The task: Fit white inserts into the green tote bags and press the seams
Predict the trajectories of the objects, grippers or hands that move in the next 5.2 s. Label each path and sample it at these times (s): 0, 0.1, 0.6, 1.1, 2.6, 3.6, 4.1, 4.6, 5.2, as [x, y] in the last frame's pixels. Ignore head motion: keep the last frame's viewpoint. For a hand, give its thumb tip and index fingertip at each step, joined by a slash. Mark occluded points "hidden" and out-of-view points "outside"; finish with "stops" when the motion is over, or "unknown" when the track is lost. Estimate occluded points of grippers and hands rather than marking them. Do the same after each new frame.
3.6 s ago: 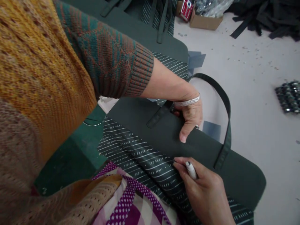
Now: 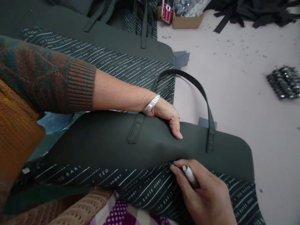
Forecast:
green tote bag panel with white backing: [157, 162] [163, 161] [165, 158] [161, 157] [157, 164] [160, 156] [160, 152] [164, 112] [252, 94]
white-handled pressing tool: [190, 176] [188, 168] [176, 168] [174, 169] [190, 169] [182, 159] [180, 155] outside outside
left hand: [181, 141]/[175, 146] [179, 140]/[177, 142] [167, 144]/[169, 147] [167, 140]/[169, 142] [175, 139]/[172, 147] [174, 134]/[173, 145] [173, 133]/[173, 142] [183, 82]/[171, 89] [215, 112]/[209, 116]
right hand: [177, 169]/[175, 168] [176, 165]/[176, 165] [170, 167]/[168, 166] [168, 168]/[164, 163] [172, 167]/[173, 169] [171, 156]/[174, 162] [170, 151]/[177, 158] [281, 147]/[271, 149] [289, 125]/[296, 123]

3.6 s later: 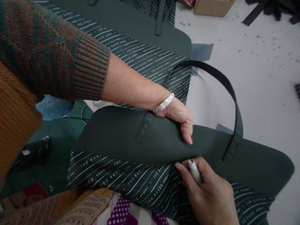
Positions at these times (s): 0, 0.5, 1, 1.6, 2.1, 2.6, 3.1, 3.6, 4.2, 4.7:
green tote bag panel with white backing: [169, 164] [169, 159] [190, 118] outside [214, 150] [203, 138] [212, 149] [208, 141] [205, 139] [203, 136]
white-handled pressing tool: [195, 171] [192, 165] outside outside outside [213, 143] [250, 150] [236, 144] [256, 151] [254, 150]
left hand: [188, 141]/[186, 154] [188, 140]/[187, 151] [231, 82]/[198, 88] [260, 129]/[248, 131] [195, 178]/[196, 177] [134, 191]/[132, 193] [145, 157]/[160, 156] [195, 147]/[198, 144] [195, 145]/[200, 143] [196, 147]/[209, 141]
right hand: [182, 165]/[184, 171] [181, 159]/[187, 168] outside outside outside [212, 143]/[203, 135] [230, 141]/[222, 138] [217, 138]/[212, 143] [225, 131]/[227, 138] outside

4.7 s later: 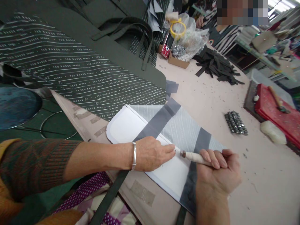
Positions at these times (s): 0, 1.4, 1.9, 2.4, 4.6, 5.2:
green tote bag panel with white backing: [170, 150] [169, 152] [176, 152] [177, 153] outside outside
white-handled pressing tool: [201, 159] [201, 160] [182, 132] [181, 139] outside [176, 175]
left hand: [165, 159]/[174, 154] [165, 160]/[170, 156] [161, 159]/[165, 159] [162, 158]/[162, 160] [191, 190]/[186, 183] [155, 158]/[153, 156]
right hand: [234, 153]/[229, 156] [213, 148]/[202, 151] [173, 117]/[168, 124] [175, 123]/[170, 131] outside [163, 164]/[156, 158]

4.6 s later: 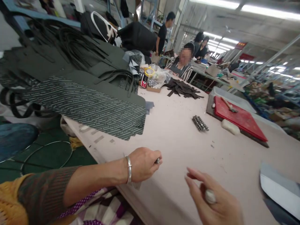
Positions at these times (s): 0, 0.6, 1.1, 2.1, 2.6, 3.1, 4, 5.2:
green tote bag panel with white backing: [91, 103] [91, 103] [91, 103] [91, 103] [102, 104] [105, 96] [144, 167] [139, 163]
white-handled pressing tool: [210, 198] [147, 150] [143, 139] [145, 129] hidden hidden [172, 172] [167, 153]
left hand: [159, 162]/[159, 162] [137, 150]/[137, 151] [132, 141]/[132, 143] [121, 101]/[122, 102] [112, 93]/[114, 87] [125, 81]/[122, 79] [158, 152]/[160, 146] [155, 147]/[159, 145]
right hand: [195, 182]/[193, 174] [139, 146]/[136, 146] [135, 135]/[135, 136] [139, 124]/[138, 127] unknown

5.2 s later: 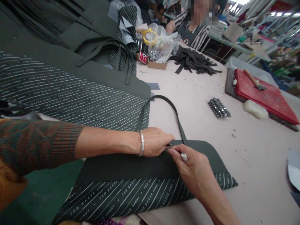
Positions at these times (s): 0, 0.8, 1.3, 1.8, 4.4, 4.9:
green tote bag panel with white backing: [148, 175] [155, 176] [153, 174] [155, 175] [170, 148] [163, 142]
white-handled pressing tool: [184, 157] [184, 183] [182, 184] [178, 183] hidden [185, 154]
left hand: [166, 146]/[171, 142] [158, 146]/[158, 138] [159, 155]/[155, 142] [159, 166]/[154, 157] [115, 136]/[125, 133] [153, 147]/[157, 144]
right hand: [173, 151]/[171, 157] [169, 181]/[169, 184] [167, 182]/[166, 183] [167, 181]/[166, 184] [236, 132]/[235, 139] [169, 138]/[171, 146]

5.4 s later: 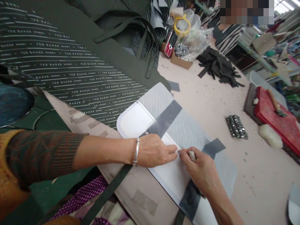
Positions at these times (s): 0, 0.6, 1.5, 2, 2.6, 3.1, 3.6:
green tote bag panel with white backing: [177, 150] [176, 150] [176, 150] [177, 148] [171, 141] stops
white-handled pressing tool: [195, 164] [199, 164] [224, 163] [202, 163] [200, 165] [200, 166] [206, 165]
right hand: [181, 150]/[182, 159] [182, 152]/[182, 155] [221, 143]/[220, 143] [226, 160]/[229, 161] [223, 168]/[230, 169] [223, 166]/[228, 171] [238, 160]/[239, 157]

